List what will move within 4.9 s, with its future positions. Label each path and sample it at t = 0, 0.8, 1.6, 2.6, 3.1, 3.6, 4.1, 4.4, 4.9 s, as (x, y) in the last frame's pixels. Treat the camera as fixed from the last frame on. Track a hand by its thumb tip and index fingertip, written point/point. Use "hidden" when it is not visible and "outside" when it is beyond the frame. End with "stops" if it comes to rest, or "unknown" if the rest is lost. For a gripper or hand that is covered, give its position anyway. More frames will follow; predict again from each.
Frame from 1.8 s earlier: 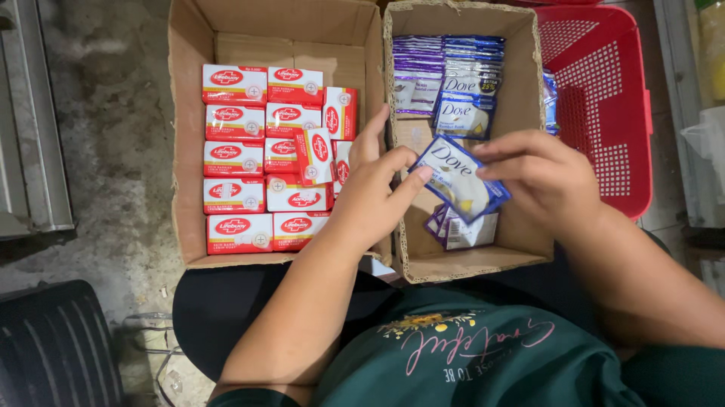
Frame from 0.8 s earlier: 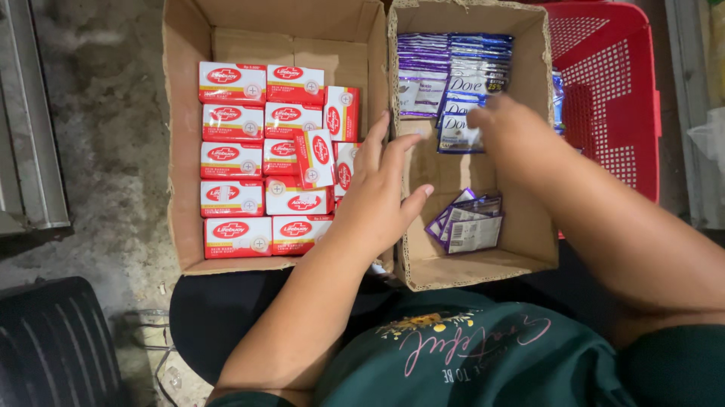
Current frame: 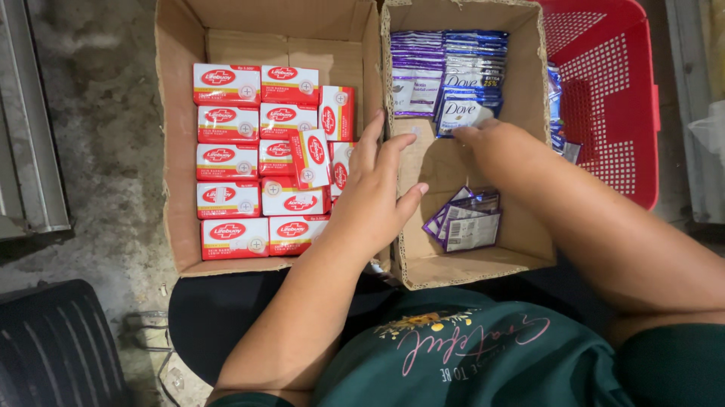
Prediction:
purple and white Dove sachet: (455, 210) (456, 217) (447, 157) (397, 96) (397, 99) (412, 140) stops
purple and white Dove sachet: (471, 232) (471, 232) (471, 232) (471, 232) (471, 232) (471, 232) (442, 174) (448, 152) (440, 171)
left hand: (424, 189)/(409, 134) (421, 187)/(408, 134) (423, 174)/(414, 168) (417, 182)/(384, 119) (415, 182)/(385, 118) (416, 181)/(387, 120) (419, 169)/(398, 144) (426, 175)/(409, 162) (423, 177)/(409, 140)
right hand: (483, 156)/(459, 133) (469, 229)/(456, 209) (463, 198)/(476, 167) (409, 102)/(412, 90) (399, 116)/(406, 81) (449, 211)/(437, 190) (473, 197)/(470, 178) (475, 192)/(479, 181) (459, 172)/(453, 159)

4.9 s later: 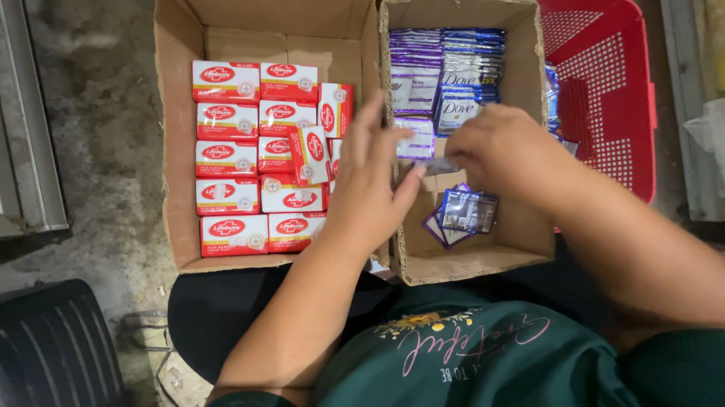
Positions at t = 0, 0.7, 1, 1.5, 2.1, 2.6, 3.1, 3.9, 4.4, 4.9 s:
purple and white Dove sachet: (437, 165) (405, 142) (407, 149) (408, 155) (398, 101) (406, 99) stops
blue Dove sachet: (468, 211) (468, 211) (468, 211) (468, 211) (468, 211) (468, 211) (468, 211) (468, 211) (456, 188) (442, 139)
left hand: (420, 172)/(406, 134) (402, 155)/(367, 107) (404, 172)/(380, 114) (399, 175)/(387, 117) (400, 175)/(387, 117) (401, 174)/(387, 117) (402, 175)/(389, 118) (401, 173)/(387, 119) (409, 168)/(404, 133) (419, 163)/(407, 153)
right hand: (456, 167)/(450, 153) (415, 161)/(412, 120) (415, 168)/(411, 118) (413, 177)/(403, 128) (408, 107)/(403, 93) (404, 114)/(399, 101) (405, 176)/(398, 129) (431, 175)/(419, 153) (473, 189)/(474, 174) (480, 190)/(474, 179)

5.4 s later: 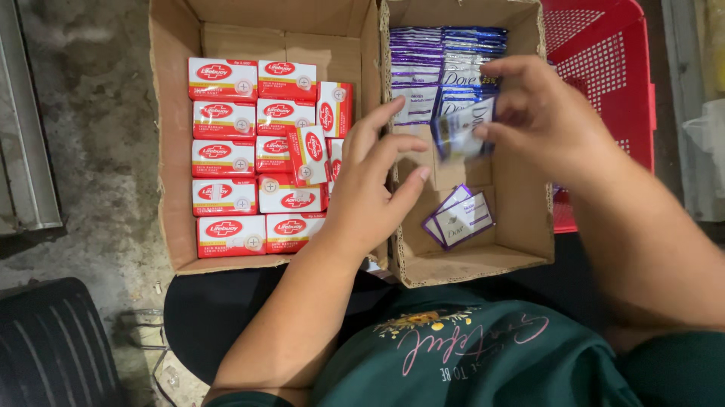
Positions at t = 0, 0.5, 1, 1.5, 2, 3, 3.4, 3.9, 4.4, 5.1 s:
blue Dove sachet: (464, 130) (452, 117) (467, 114) stops
purple and white Dove sachet: (464, 218) (464, 218) (464, 218) (464, 218) (464, 215) (427, 136) (415, 110) (415, 110) hidden hidden
purple and white Dove sachet: (436, 222) (436, 222) (436, 222) (436, 222) (436, 222) (436, 222) (436, 222) (444, 208) (397, 114) (402, 111)
left hand: (424, 174)/(419, 150) (422, 171)/(420, 145) (423, 170)/(421, 145) (422, 170)/(421, 144) (421, 172)/(420, 146) (400, 177)/(386, 108) stops
right hand: (483, 135)/(491, 78) (471, 117)/(463, 92) (475, 175)/(454, 140) (469, 171)/(455, 133) (471, 220)/(455, 180) (406, 112)/(408, 90) (427, 155)/(419, 128) (452, 201)/(431, 175) (411, 105)/(419, 91) (406, 129)/(404, 93)

